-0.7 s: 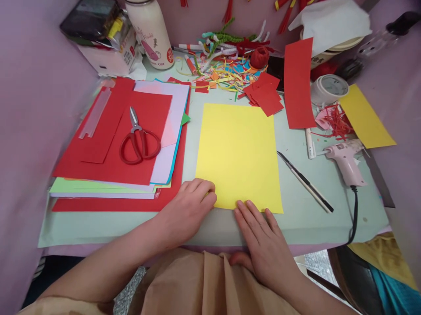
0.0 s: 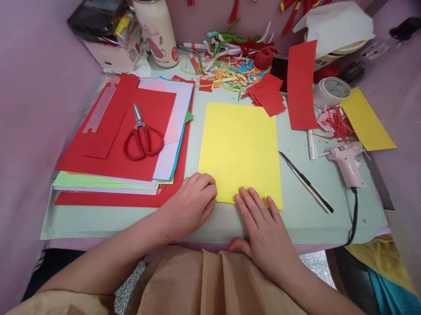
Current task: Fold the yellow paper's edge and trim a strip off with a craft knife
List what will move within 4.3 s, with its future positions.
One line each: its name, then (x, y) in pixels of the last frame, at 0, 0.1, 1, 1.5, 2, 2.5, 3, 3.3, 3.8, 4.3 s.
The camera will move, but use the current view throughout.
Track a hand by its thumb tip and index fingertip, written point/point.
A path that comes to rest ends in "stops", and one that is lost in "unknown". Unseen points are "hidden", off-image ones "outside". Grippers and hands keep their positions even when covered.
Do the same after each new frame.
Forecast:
left hand: (214, 196)/(214, 202) (217, 199)/(214, 203) (220, 196)/(215, 199) (203, 203)/(198, 200) (205, 196)/(197, 202) (205, 197)/(198, 201) (204, 197)/(197, 199) (204, 197)/(197, 199) (199, 192)/(196, 197) (198, 195)/(192, 200)
right hand: (226, 239)/(236, 197) (226, 238)/(235, 197) (219, 248)/(228, 202) (213, 248)/(225, 201) (216, 240)/(225, 201) (204, 248)/(215, 202) (204, 244)/(214, 200) (205, 245)/(215, 201) (199, 249)/(209, 200) (199, 250)/(209, 200)

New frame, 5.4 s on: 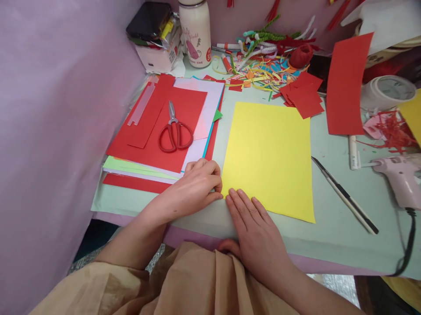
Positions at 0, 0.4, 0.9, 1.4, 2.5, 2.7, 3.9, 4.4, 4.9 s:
left hand: (220, 192)/(215, 195) (220, 192)/(215, 195) (216, 189)/(216, 192) (215, 188)/(216, 192) (215, 189)/(216, 193) (214, 189)/(216, 192) (264, 255)/(258, 197) stops
right hand: (216, 241)/(227, 198) (213, 243)/(226, 197) (213, 241)/(224, 198) (212, 240)/(222, 198) (209, 238)/(220, 198) (209, 238)/(220, 198) (256, 257)/(274, 204) (259, 253)/(274, 201) (263, 247)/(274, 200)

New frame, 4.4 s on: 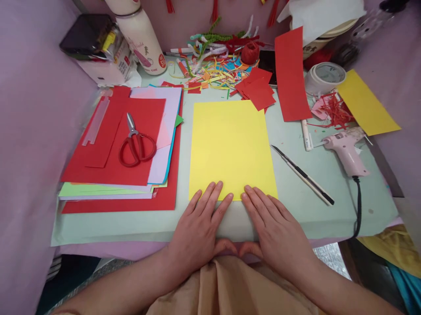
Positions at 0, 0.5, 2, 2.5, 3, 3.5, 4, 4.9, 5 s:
left hand: (241, 249)/(231, 195) (240, 247)/(231, 194) (229, 245)/(217, 199) (232, 248)/(223, 200) (254, 253)/(247, 201) (259, 251)/(248, 197) (257, 246)/(248, 196) (249, 234)/(246, 187) (249, 236)/(243, 186)
right hand: (234, 250)/(243, 195) (235, 244)/(243, 194) (226, 248)/(233, 203) (229, 245)/(234, 206) (255, 247)/(263, 209) (251, 248)/(260, 200) (253, 247)/(259, 196) (262, 245)/(266, 209) (252, 254)/(256, 209)

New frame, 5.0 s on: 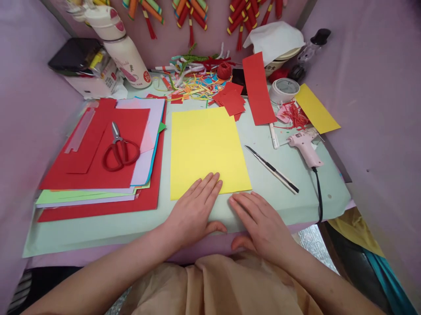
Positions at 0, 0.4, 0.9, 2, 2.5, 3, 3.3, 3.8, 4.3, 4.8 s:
left hand: (228, 228)/(221, 183) (230, 231)/(222, 183) (230, 231)/(224, 184) (231, 227)/(231, 187) (235, 235)/(239, 190) stops
right hand: (229, 243)/(231, 201) (222, 236)/(228, 195) (221, 238)/(228, 195) (262, 196)/(254, 186) (248, 186)/(249, 190) (247, 185)/(251, 189) (246, 187)/(251, 189) (258, 199)/(245, 192) (256, 198)/(248, 190) (255, 197)/(247, 191)

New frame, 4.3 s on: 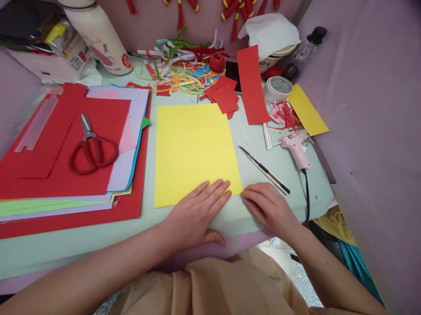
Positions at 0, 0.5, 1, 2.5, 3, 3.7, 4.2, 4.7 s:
left hand: (228, 245)/(231, 193) (228, 244)/(230, 194) (228, 244)/(231, 194) (228, 244)/(231, 194) (220, 241)/(221, 201) (198, 236)/(203, 211) (203, 255)/(220, 212) (198, 257)/(216, 212)
right hand: (248, 202)/(241, 195) (247, 201)/(240, 196) (246, 202)/(241, 197) (252, 202)/(241, 198) (247, 209)/(239, 198) (231, 217)/(219, 205) (235, 213)/(225, 204) (235, 213)/(225, 203)

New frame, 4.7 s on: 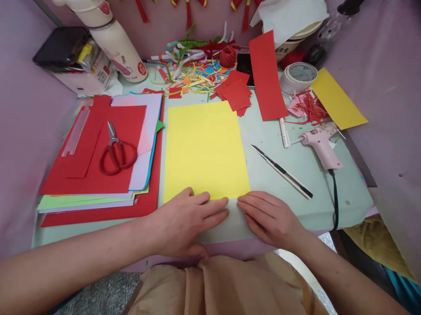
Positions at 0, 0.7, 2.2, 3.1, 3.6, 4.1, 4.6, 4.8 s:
left hand: (210, 257)/(228, 214) (187, 256)/(204, 214) (190, 267)/(195, 216) (186, 258)/(191, 216) (177, 239)/(182, 214) (186, 218)/(190, 207) (166, 224)/(168, 216) (179, 229)/(183, 213)
right hand: (248, 216)/(237, 206) (249, 216)/(236, 207) (240, 221)/(229, 211) (209, 224)/(201, 213) stops

